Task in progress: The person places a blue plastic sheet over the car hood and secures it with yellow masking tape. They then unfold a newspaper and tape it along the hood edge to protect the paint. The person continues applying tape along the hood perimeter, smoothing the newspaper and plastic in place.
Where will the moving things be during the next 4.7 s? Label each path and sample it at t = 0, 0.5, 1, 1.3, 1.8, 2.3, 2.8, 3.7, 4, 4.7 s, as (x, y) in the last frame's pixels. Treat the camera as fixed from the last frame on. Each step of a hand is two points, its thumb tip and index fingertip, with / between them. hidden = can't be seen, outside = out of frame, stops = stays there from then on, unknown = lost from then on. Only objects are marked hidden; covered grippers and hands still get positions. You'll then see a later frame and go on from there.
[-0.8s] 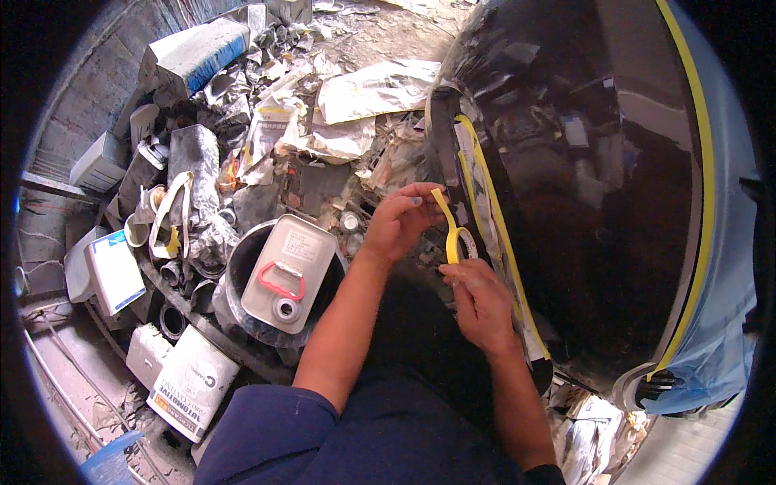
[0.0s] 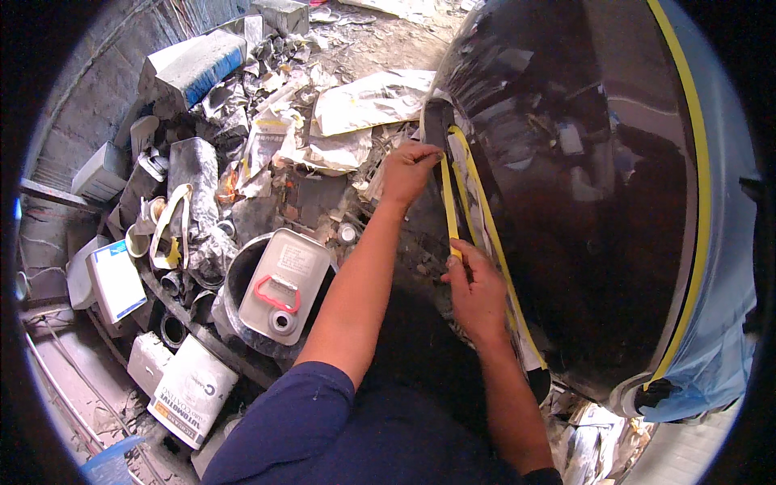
roll of yellow masking tape: (456, 257) (452, 244) (457, 238) (456, 236) (457, 236) (459, 237) (459, 236) (456, 252) (451, 254) (466, 247)
left hand: (434, 157)/(437, 152) (440, 144)/(443, 138) (444, 143)/(445, 138) (443, 140)/(443, 134) (448, 140)/(448, 133) (452, 139)/(436, 130) (452, 143)/(434, 134) (449, 153)/(445, 145) (447, 165)/(449, 156) (452, 162)/(449, 161)
right hand: (454, 260)/(455, 241) (454, 240)/(455, 224) (459, 239)/(462, 222) (460, 234)/(464, 217) (464, 237)/(466, 219) (463, 237)/(467, 219) (464, 232)/(467, 217) (450, 242)/(450, 232) (451, 249)/(455, 231) (482, 237)/(478, 221)

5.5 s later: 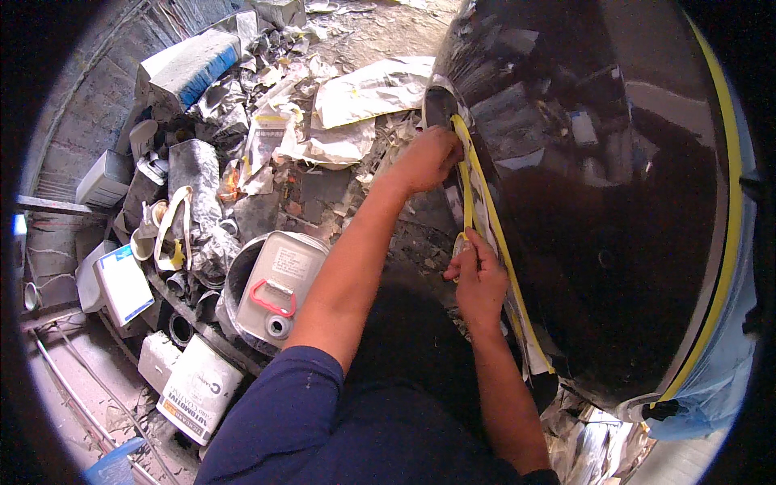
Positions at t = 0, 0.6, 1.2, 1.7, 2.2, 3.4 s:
left hand: (455, 157)/(455, 152) (459, 154)/(459, 145) (457, 158)/(454, 144) (443, 138)/(446, 131) (449, 151)/(461, 128) (462, 169)/(455, 134)

